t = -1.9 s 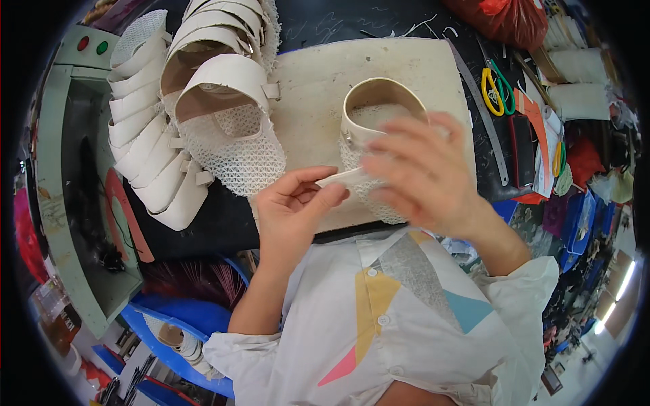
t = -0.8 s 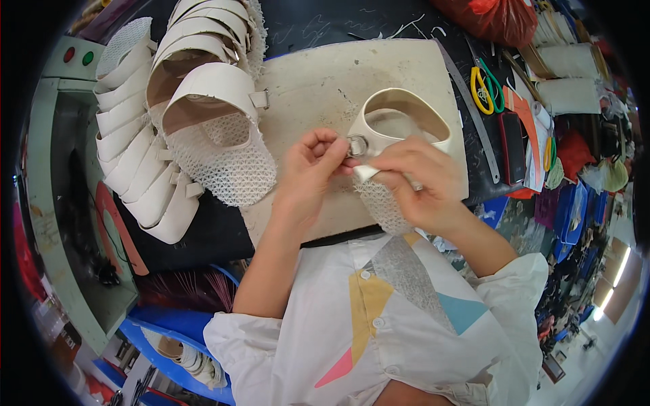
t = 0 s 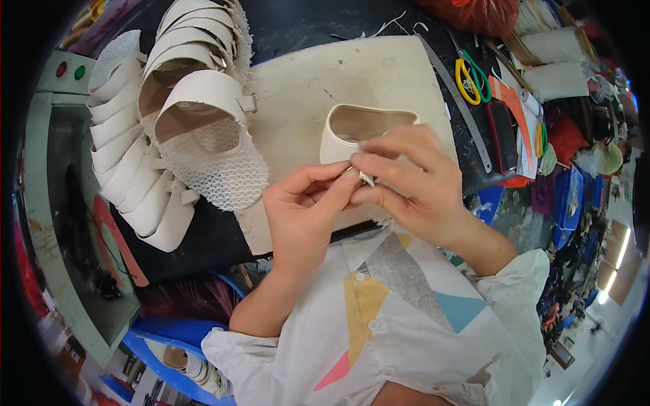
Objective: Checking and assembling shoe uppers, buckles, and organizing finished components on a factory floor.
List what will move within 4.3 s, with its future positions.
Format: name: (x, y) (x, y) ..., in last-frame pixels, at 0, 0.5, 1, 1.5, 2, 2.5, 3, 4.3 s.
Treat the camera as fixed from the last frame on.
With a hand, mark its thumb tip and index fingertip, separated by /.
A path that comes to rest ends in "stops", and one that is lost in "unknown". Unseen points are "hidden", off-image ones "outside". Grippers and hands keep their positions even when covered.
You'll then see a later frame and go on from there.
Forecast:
white mesh shoe upper with buckle: (366, 147) (376, 148) (371, 155) (372, 149) (350, 182) (340, 163) (347, 155) (174, 124)
left hand: (346, 177)/(348, 160) (374, 179)/(368, 157) (363, 181)/(362, 159) (361, 180)/(355, 162) (308, 196)/(315, 181) (324, 195)/(326, 177) (335, 193)/(332, 177) (142, 125)/(132, 118)
right hand: (377, 178)/(368, 151) (407, 155)/(404, 150) (414, 138)/(390, 151) (387, 201)/(382, 184) (375, 175)/(374, 165) (350, 201)/(355, 188) (353, 210)/(353, 189) (194, 108)/(207, 96)

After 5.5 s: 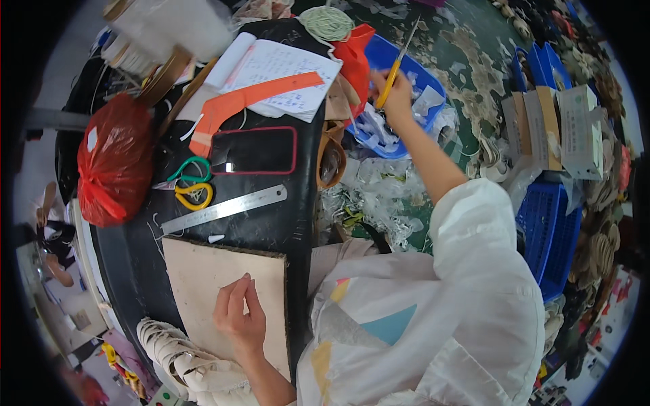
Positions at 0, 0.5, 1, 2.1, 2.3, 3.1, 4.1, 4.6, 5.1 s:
large green and yellow scissors: (391, 76) (367, 114) (412, 149) (236, 274) stops
left hand: (248, 284)/(248, 279) (268, 270)/(269, 263) (315, 255)/(319, 248) (289, 284)/(248, 276) (294, 287)/(251, 280) (297, 314)/(254, 319) (305, 309)/(257, 320) (301, 309)/(253, 316) (287, 285)/(242, 285)
right hand: (369, 75)/(374, 76) (357, 114)/(363, 112) (412, 155)/(417, 141) (288, 188)/(286, 182) (286, 165)/(285, 159) (218, 97)/(217, 92) (206, 102)/(205, 98) (210, 102)/(209, 98) (315, 209)/(307, 208)

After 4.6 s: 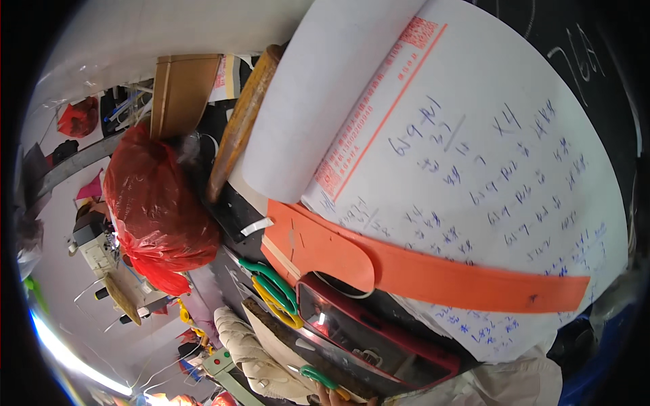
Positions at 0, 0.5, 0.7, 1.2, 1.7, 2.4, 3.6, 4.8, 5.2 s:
large green and yellow scissors: (319, 380) (319, 380) (319, 380) (319, 380) (319, 380) (319, 380) (319, 380) (316, 352) outside
red-wrapped ball of twine: hidden hidden (464, 311) (502, 298) (516, 305) (536, 310) (508, 253) (482, 304) (482, 304)
length of white plastic twine: hidden hidden hidden hidden hidden (476, 315) outside outside outside
left hand: (374, 394)/(326, 391) (369, 388)/(323, 384) (367, 395)/(320, 405) (456, 317)/(461, 305) (458, 299)/(457, 283) (458, 327)/(452, 324) outside outside outside
right hand: (318, 70)/(315, 64) (447, 281)/(438, 278) (494, 304)/(487, 299) (524, 327)/(518, 325) (541, 330)/(535, 329) (558, 326)/(553, 324) (481, 280)/(487, 254) (322, 364)/(319, 355) outside

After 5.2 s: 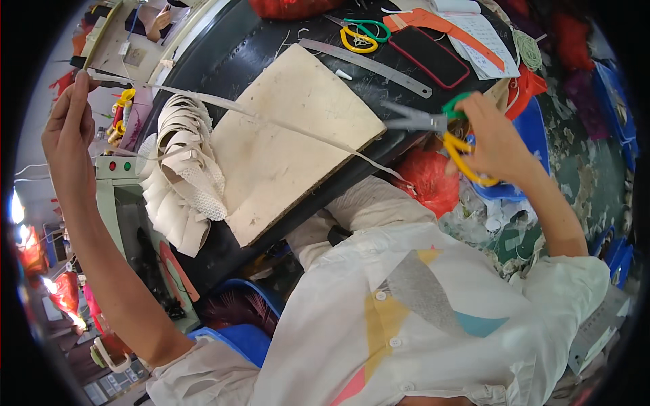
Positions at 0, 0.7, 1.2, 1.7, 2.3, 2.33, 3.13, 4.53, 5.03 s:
white mesh shoe upper with buckle: (195, 178) (195, 178) (195, 178) (231, 140) (244, 138) (244, 137) (244, 140) hidden hidden
stack of white shoe uppers: (189, 142) (189, 142) (189, 142) (198, 131) (196, 142) (195, 142) (208, 152) (174, 144) (174, 144)
large green and yellow scissors: (447, 127) (340, 74) (277, 73) stops
length of white plastic twine: (218, 101) (95, 103) (208, 241) (244, 182) (257, 200) (258, 198) (271, 184) (140, 151) (145, 173)
left hand: (82, 83)/(92, 78) (54, 144)/(61, 134) (179, 209)/(187, 210) (160, 112)/(173, 114) (150, 143)/(158, 133) (148, 148)/(156, 137) (182, 157)/(181, 146) (130, 225)/(129, 224) (197, 244)/(195, 238)
right hand: (451, 149)/(456, 110) (338, 92)/(349, 72) (166, 154)/(168, 164) (212, 138)/(215, 132) (206, 134)/(206, 129) (206, 135)/(205, 130) (212, 152)/(210, 147) (126, 136)/(130, 140) (164, 168)/(164, 168)

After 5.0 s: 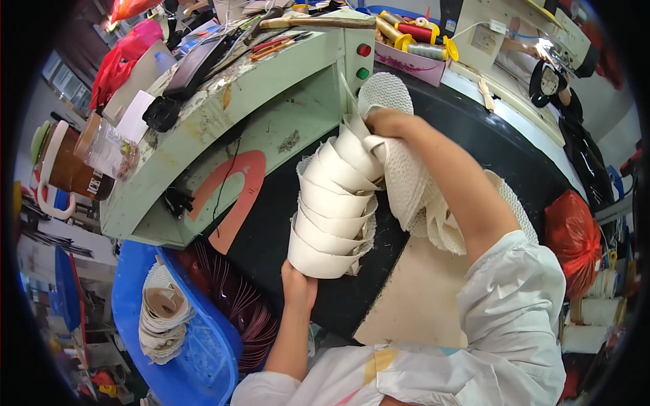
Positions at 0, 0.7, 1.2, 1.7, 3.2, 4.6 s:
stack of white shoe uppers: (432, 198) (432, 198) (432, 198) (432, 198) (490, 341) (446, 262)
stack of white shoe uppers: (337, 198) (331, 212) (332, 210) (322, 199) (401, 349) (365, 289)
length of white plastic twine: (350, 101) hidden hidden (502, 225) (519, 256) (507, 207)
left hand: (304, 251)/(308, 238) (297, 180)/(302, 163) (354, 193)/(365, 173) (280, 217)/(292, 207) (453, 291)/(459, 285) (524, 277)/(518, 275)
right hand: (371, 137)/(366, 131) (355, 181)/(345, 179) (459, 111)/(453, 110) (494, 219)/(484, 216) (480, 270)/(455, 280) (488, 272)/(485, 269)

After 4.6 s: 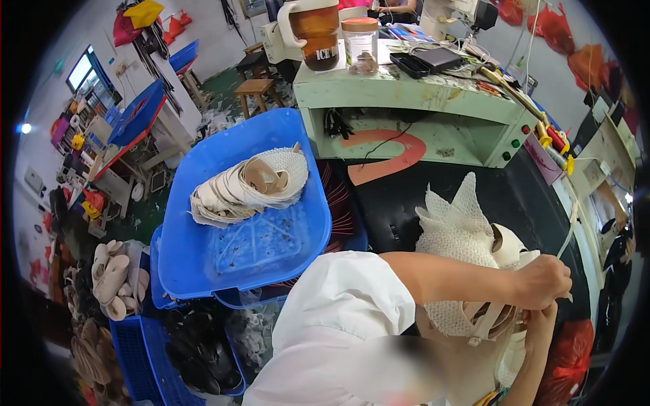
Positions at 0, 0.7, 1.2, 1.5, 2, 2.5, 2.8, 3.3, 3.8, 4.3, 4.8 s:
stack of white shoe uppers: (513, 274) (525, 302) (530, 313) (524, 323) (533, 315) outside outside outside outside outside outside
stack of white shoe uppers: (462, 259) (468, 293) (481, 293) (483, 299) (459, 305) outside outside outside outside outside (465, 400)
length of white plastic twine: (564, 249) (513, 310) (518, 304) (492, 348) hidden hidden hidden hidden hidden hidden hidden
left hand: (559, 296)/(557, 292) (516, 302)/(519, 297) (515, 300)/(518, 295) (511, 273)/(515, 274) (548, 293)/(550, 274) outside outside outside outside outside outside
right hand: (532, 298)/(530, 297) (514, 318)/(514, 311) (516, 311)/(526, 305) (504, 321)/(511, 320) (528, 266)/(520, 270) outside outside outside outside outside outside/(238, 405)

